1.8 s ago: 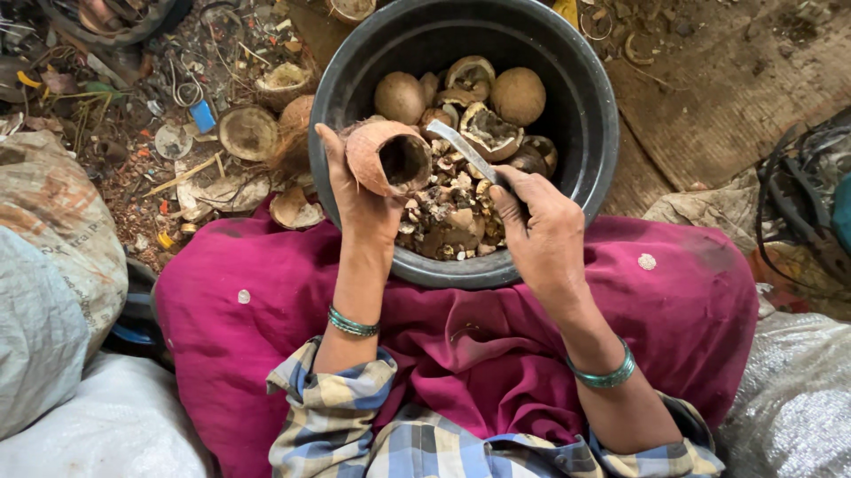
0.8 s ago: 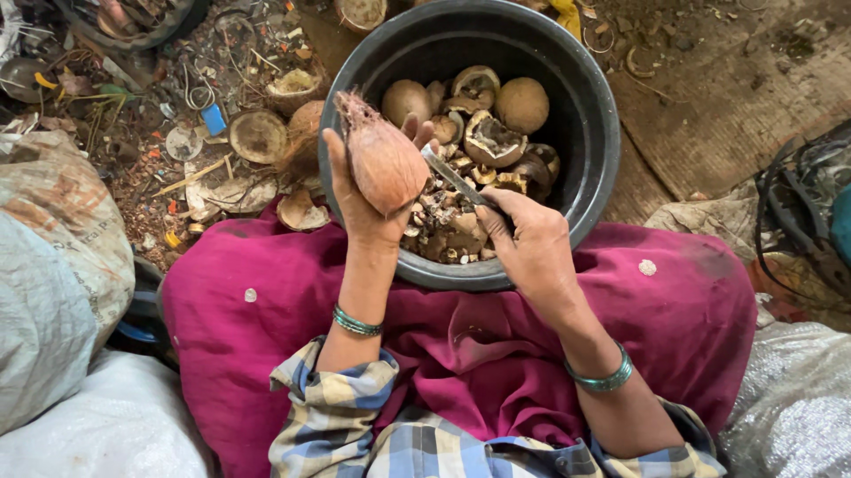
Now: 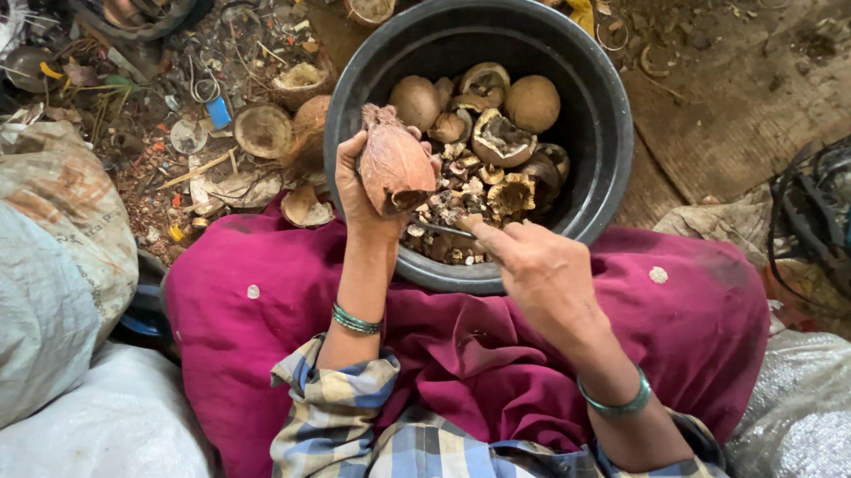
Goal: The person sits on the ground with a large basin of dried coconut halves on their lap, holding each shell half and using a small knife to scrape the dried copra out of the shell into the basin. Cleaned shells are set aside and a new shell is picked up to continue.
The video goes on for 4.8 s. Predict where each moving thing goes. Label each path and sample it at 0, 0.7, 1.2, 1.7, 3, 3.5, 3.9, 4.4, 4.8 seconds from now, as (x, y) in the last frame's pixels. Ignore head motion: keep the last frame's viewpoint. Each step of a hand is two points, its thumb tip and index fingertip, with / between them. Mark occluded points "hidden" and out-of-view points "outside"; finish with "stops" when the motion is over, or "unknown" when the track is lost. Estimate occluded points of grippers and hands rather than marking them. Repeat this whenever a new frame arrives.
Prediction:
brown coconut shell with an open end: (396, 167) (424, 187) (407, 178) (414, 187) (426, 193) (411, 180) (409, 180) (418, 191) (422, 193)
small metal knife: (460, 232) (471, 247) (457, 233) (467, 238) (455, 244) (445, 229) (476, 222) (470, 243) (453, 244)
left hand: (360, 135)/(397, 119) (405, 150)/(442, 150) (384, 135)/(414, 137) (397, 140)/(419, 142) (414, 149)/(436, 150) (373, 141)/(398, 140) (374, 136)/(403, 137) (401, 138)/(429, 144) (416, 144)/(439, 149)
right hand: (492, 251)/(469, 222) (500, 263)/(486, 243) (476, 247)/(468, 236) (494, 253)/(478, 234) (476, 262)/(470, 249) (460, 233)/(456, 235) (492, 235)/(487, 233) (496, 262)/(485, 235) (474, 265)/(466, 236)

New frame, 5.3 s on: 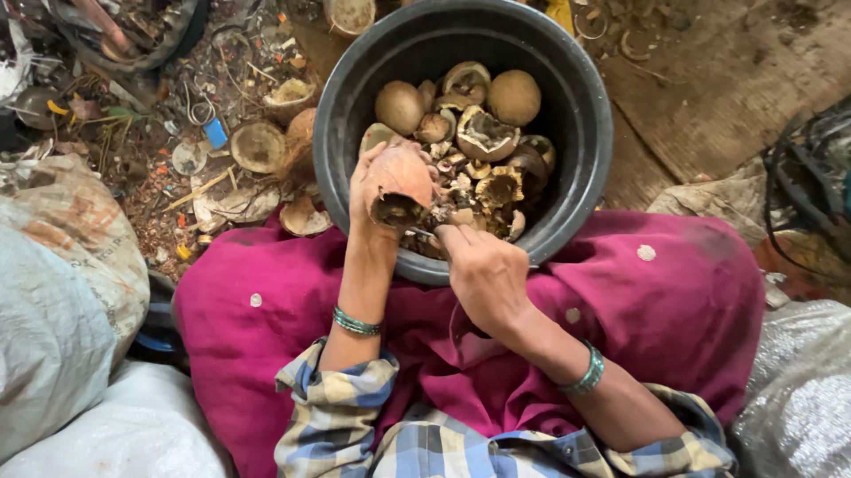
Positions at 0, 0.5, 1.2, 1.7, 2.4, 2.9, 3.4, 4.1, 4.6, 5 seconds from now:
small metal knife: (432, 235) (445, 238) (430, 232) (436, 231) (425, 224) (453, 224) (447, 248) (430, 237) (436, 244) (427, 231)
left hand: (381, 145)/(410, 148) (380, 149)/(410, 151) (376, 148)/(404, 147) (372, 147)/(403, 145) (354, 151)/(388, 140) (355, 145)/(381, 136) (384, 145)/(404, 157) (368, 147)/(388, 153) (382, 149)/(402, 159) (363, 145)/(384, 147)
right hand: (440, 244)/(441, 236) (466, 250)/(459, 235) (438, 238)/(437, 231) (460, 241)/(447, 225) (433, 227)/(432, 242) (475, 238)/(457, 217) (474, 262)/(462, 238) (440, 244)/(444, 243) (461, 261)/(451, 240) (448, 239)/(444, 241)

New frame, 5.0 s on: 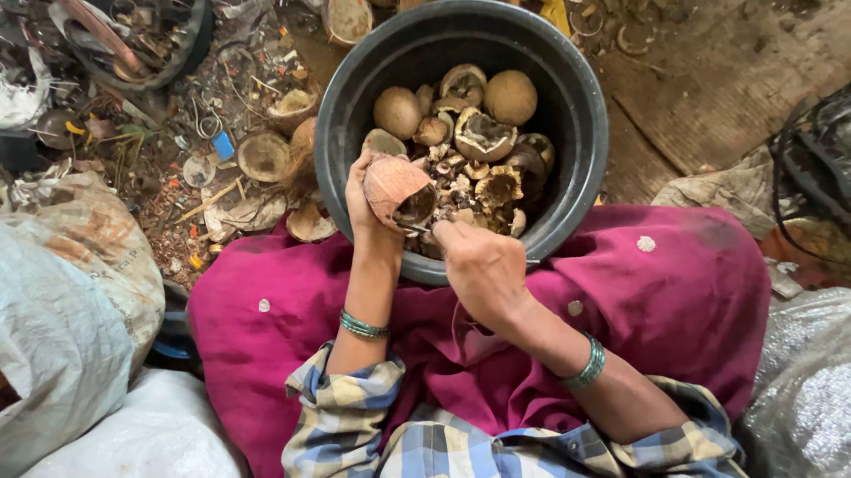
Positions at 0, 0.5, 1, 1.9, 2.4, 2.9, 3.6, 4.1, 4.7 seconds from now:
brown coconut shell with an open end: (399, 191) (384, 179) (403, 188) (415, 203) (399, 189) (397, 193) (416, 209) (412, 192) (397, 181)
small metal knife: (427, 231) (431, 221) (457, 217) (445, 245) (475, 210) (469, 245) (458, 224) (451, 211) (495, 198)
left hand: (364, 150)/(384, 152) (337, 156)/(352, 148) (361, 153)/(386, 147) (391, 148)/(413, 161) (361, 154)/(383, 150) (363, 146)/(385, 153) (388, 152)/(411, 159) (372, 155)/(407, 156) (360, 161)/(362, 151)
right hand: (448, 239)/(443, 241) (439, 227)/(450, 227) (455, 221)/(468, 224) (471, 262)/(467, 253) (493, 226)/(487, 223) (497, 255)/(490, 247) (465, 268)/(462, 252) (462, 226)/(461, 226) (509, 211)/(511, 200)

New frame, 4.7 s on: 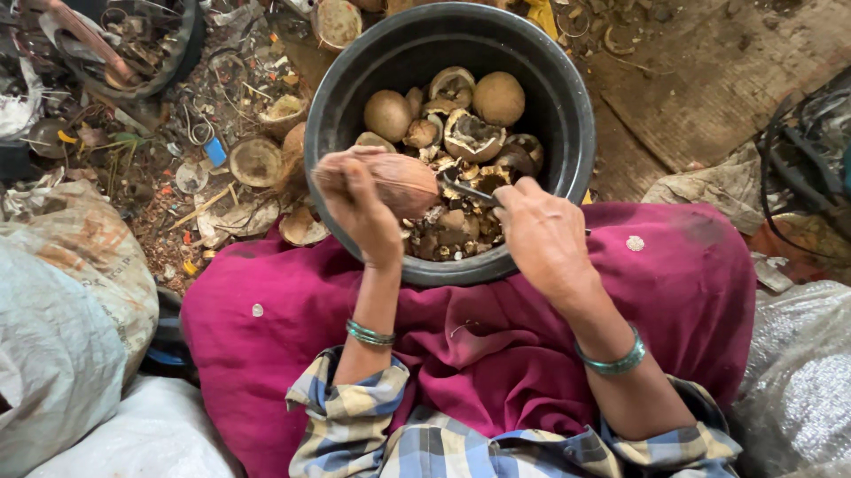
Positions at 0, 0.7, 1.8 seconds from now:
brown coconut shell with an open end: (386, 183) (369, 177) (387, 186)
small metal knife: (484, 198) (469, 191) (453, 215)
left hand: (348, 164)/(351, 154) (322, 160)/(363, 146) (341, 150)/(361, 146)
right hand: (499, 211)/(500, 199) (496, 205)/(478, 177) (489, 232)/(460, 203)

